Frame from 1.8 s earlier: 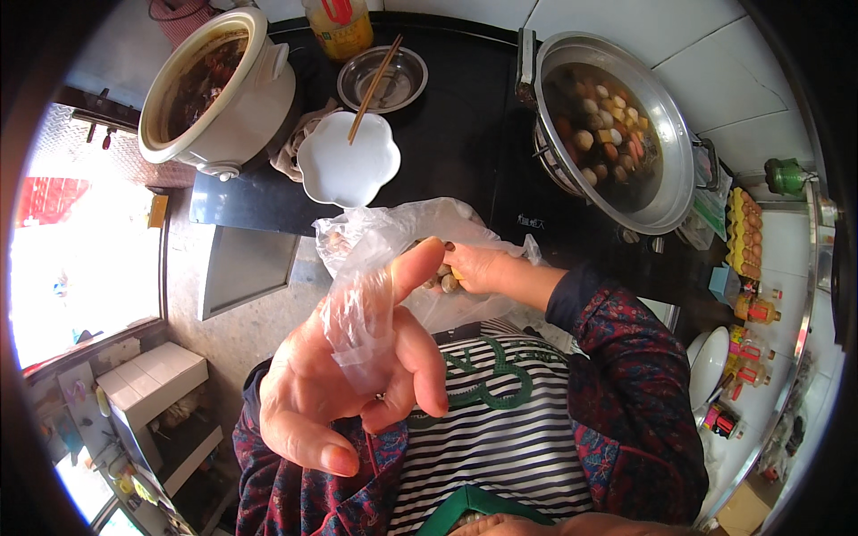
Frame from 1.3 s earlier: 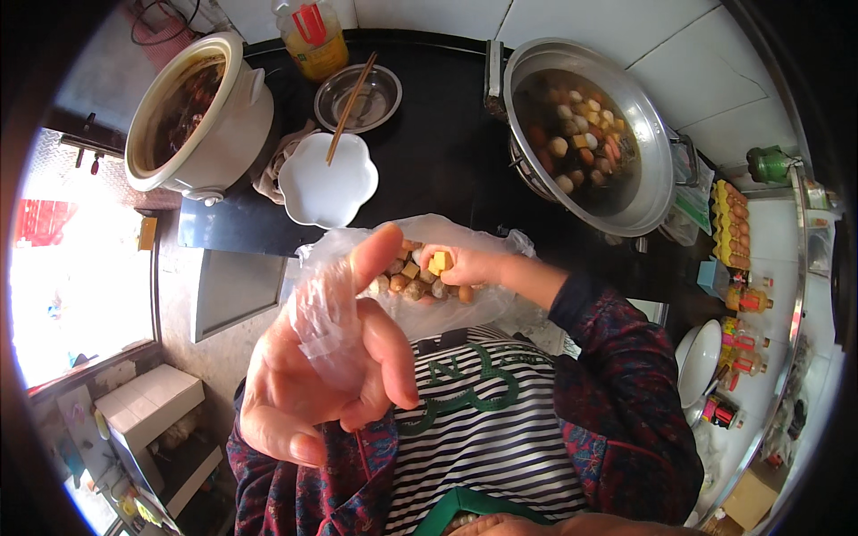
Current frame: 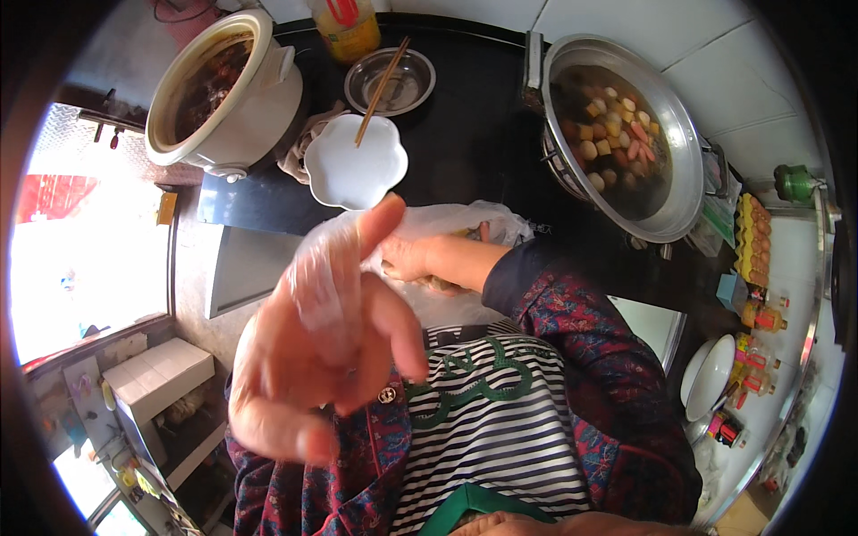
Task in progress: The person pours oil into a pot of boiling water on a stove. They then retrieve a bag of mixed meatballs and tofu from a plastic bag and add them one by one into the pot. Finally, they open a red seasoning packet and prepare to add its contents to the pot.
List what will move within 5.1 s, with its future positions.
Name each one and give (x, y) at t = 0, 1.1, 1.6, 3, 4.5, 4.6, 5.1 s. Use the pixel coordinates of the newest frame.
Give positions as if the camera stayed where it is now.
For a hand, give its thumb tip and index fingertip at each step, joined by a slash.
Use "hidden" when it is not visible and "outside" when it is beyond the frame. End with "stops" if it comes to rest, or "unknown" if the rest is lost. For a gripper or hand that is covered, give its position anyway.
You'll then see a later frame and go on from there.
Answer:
clear plastic bag of meatballs: (436, 265) (406, 280) (429, 292) (420, 304) (438, 346) (478, 377) (583, 467)
left hand: (318, 460)/(376, 207) (288, 478)/(360, 227) (338, 477)/(407, 246) (295, 516)/(345, 278) (384, 368)/(401, 351) (410, 388)/(430, 368) (608, 454)/(627, 425)
right hand: (371, 259)/(362, 257) (424, 278)/(417, 284) (422, 267)/(412, 269) (529, 272)/(517, 246) (496, 379)/(487, 301) (548, 414)/(544, 325) (608, 461)/(652, 400)

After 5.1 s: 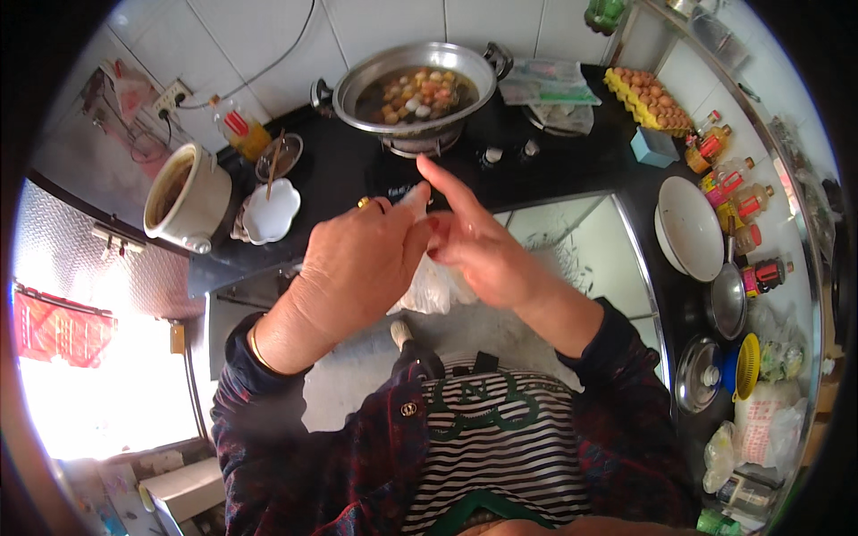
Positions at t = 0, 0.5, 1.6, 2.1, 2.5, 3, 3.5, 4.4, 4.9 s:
clear plastic bag of meatballs: (429, 279) (456, 293) (466, 306) (524, 275) (540, 228) (639, 217) (552, 298) (547, 354) (676, 422)
left hand: (419, 232)/(418, 199) (476, 218)/(493, 221) (491, 249)/(496, 232) (582, 164)/(599, 157) (542, 176)/(562, 158) (619, 171)/(636, 159) (532, 232)/(544, 214) (546, 332)/(570, 324) (678, 416)/(689, 413)
right hand: (437, 247)/(424, 167) (473, 250)/(432, 148) (733, 190)/(720, 196) (584, 172)/(584, 141) (572, 302)/(565, 286) (478, 246)/(475, 217) (561, 235)/(564, 215) (586, 334)/(600, 301) (693, 418)/(695, 409)

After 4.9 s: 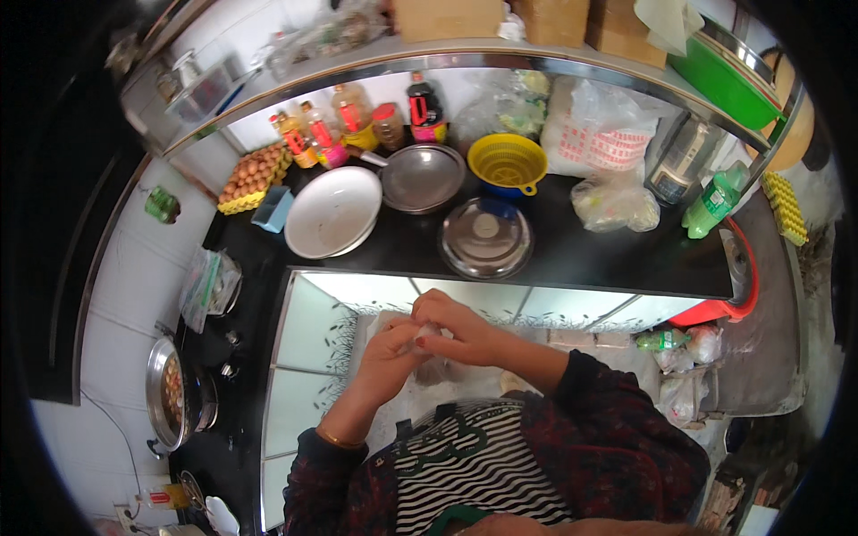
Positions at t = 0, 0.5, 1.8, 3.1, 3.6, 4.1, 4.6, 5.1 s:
clear plastic bag of meatballs: (426, 359) (567, 266) (562, 248) (565, 207) (565, 207) (565, 207) hidden hidden
large steel pot lid: (736, 268) (736, 268) (736, 268) (720, 270) (751, 294) (688, 273) (415, 254) (219, 340)
left hand: (428, 351)/(433, 333) (556, 245)/(555, 236) (561, 214)/(564, 207) (543, 263)/(544, 234) (549, 321)/(543, 303) (432, 474)/(422, 462) (426, 534)/(415, 528) outside
right hand: (422, 343)/(423, 330) (562, 256)/(558, 230) (566, 217)/(570, 213) (729, 265)/(731, 263) (768, 276)/(771, 279) (716, 245)/(715, 239) (417, 210)/(404, 201) (190, 312)/(184, 312)

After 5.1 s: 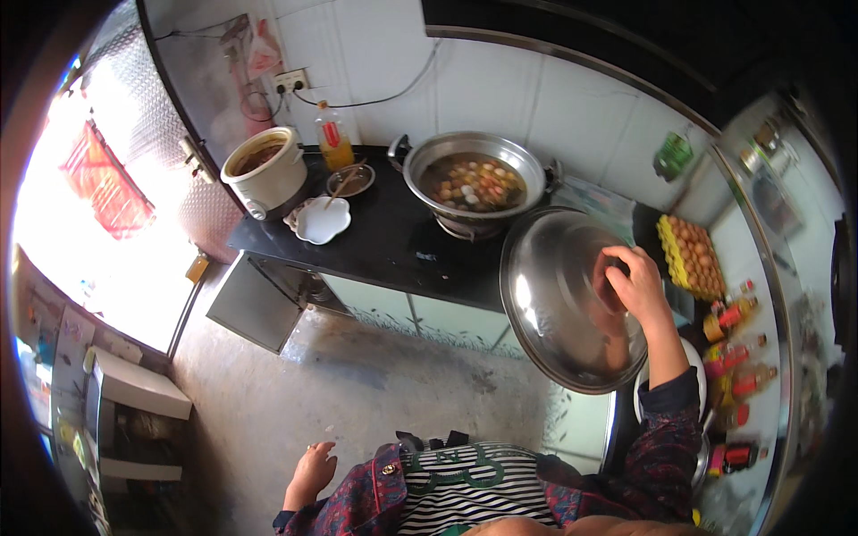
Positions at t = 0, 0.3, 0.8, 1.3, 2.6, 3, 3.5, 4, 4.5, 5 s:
large steel pot lid: (576, 299) (490, 204) (464, 172) (464, 174) (467, 161) stops
beige cleaning rag: (295, 216) (295, 216) (295, 216) (295, 216) (295, 216) (291, 219) (296, 220) (301, 220) (304, 207) (212, 270)
left hand: (332, 458)/(331, 445) (313, 425)/(312, 414) (285, 371)/(285, 362) (295, 358)/(295, 347) (266, 444)/(259, 434) (254, 446)/(246, 439) (240, 409)/(234, 404) (221, 330)/(219, 323) (229, 296)/(230, 290) (208, 272)/(221, 262)
right hand: (614, 268)/(610, 253) (519, 169)/(514, 164) (490, 146)/(490, 142) (486, 146)/(485, 140) (302, 236)/(294, 252) (303, 239)/(304, 232) (313, 226)/(309, 220) (304, 219)/(299, 217) (310, 190)/(305, 189) (229, 271)/(222, 269)

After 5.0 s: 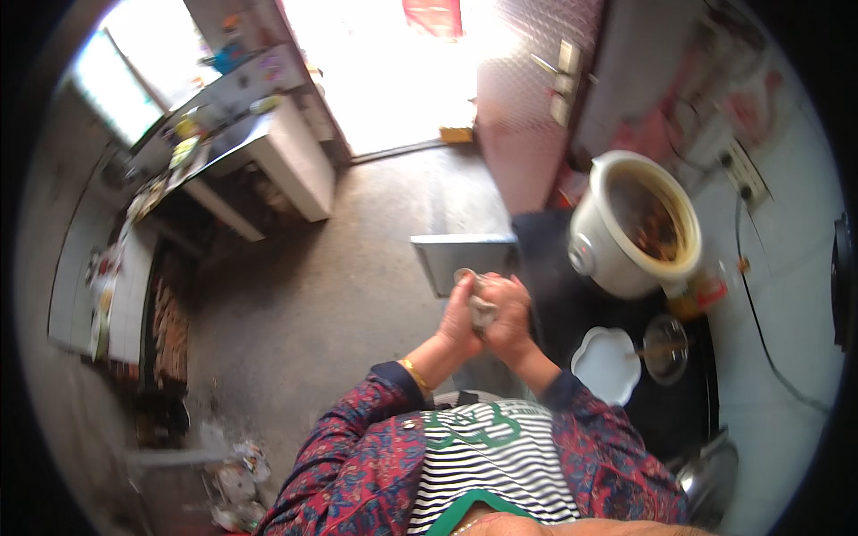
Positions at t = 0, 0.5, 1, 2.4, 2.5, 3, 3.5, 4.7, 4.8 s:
beige cleaning rag: (479, 304) (481, 292) (558, 297) hidden hidden hidden hidden hidden hidden
red seasoning packet: (116, 237) (116, 237) (116, 237) (116, 237) (116, 237) (116, 237) (116, 237) (118, 260) (119, 261)
left hand: (469, 275)/(495, 278) (467, 289)/(495, 290) (353, 273)/(400, 272) (167, 348)/(168, 346) (164, 345)/(166, 343) (139, 296)/(141, 294) (132, 278)/(133, 277) (125, 270)/(129, 269) (125, 270)/(128, 269)
right hand: (491, 309)/(488, 295) (478, 315)/(476, 291) (567, 306)/(576, 279) (201, 233)/(198, 227) (189, 238)/(187, 232) (168, 228)/(169, 223) (158, 225)/(158, 223) (137, 236)/(137, 235) (136, 236)/(136, 235)

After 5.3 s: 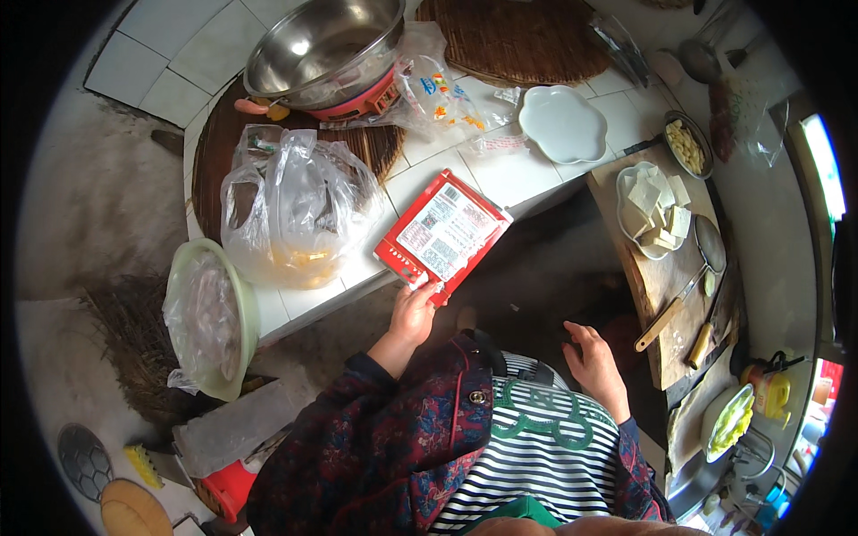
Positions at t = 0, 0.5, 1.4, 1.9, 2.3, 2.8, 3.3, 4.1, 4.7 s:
red seasoning packet: (444, 234) (509, 310) (683, 380) (700, 388) (682, 382) (662, 342) (697, 369) (746, 421) (738, 420)
left hand: (433, 284)/(434, 268) (455, 325)/(463, 318) (618, 335)/(638, 292) (655, 362)/(667, 346) (639, 319)/(650, 316) (632, 292)/(641, 291) (673, 330)/(676, 320) (746, 379)/(747, 372) (745, 371)/(743, 366)
right hand: (569, 348)/(570, 324) (587, 359)/(594, 327) (665, 362)/(667, 356) (632, 394)/(660, 371) (664, 391)/(680, 376) (750, 384)/(754, 376) (778, 355)/(780, 346) (732, 409)/(730, 382) (719, 410)/(718, 393)

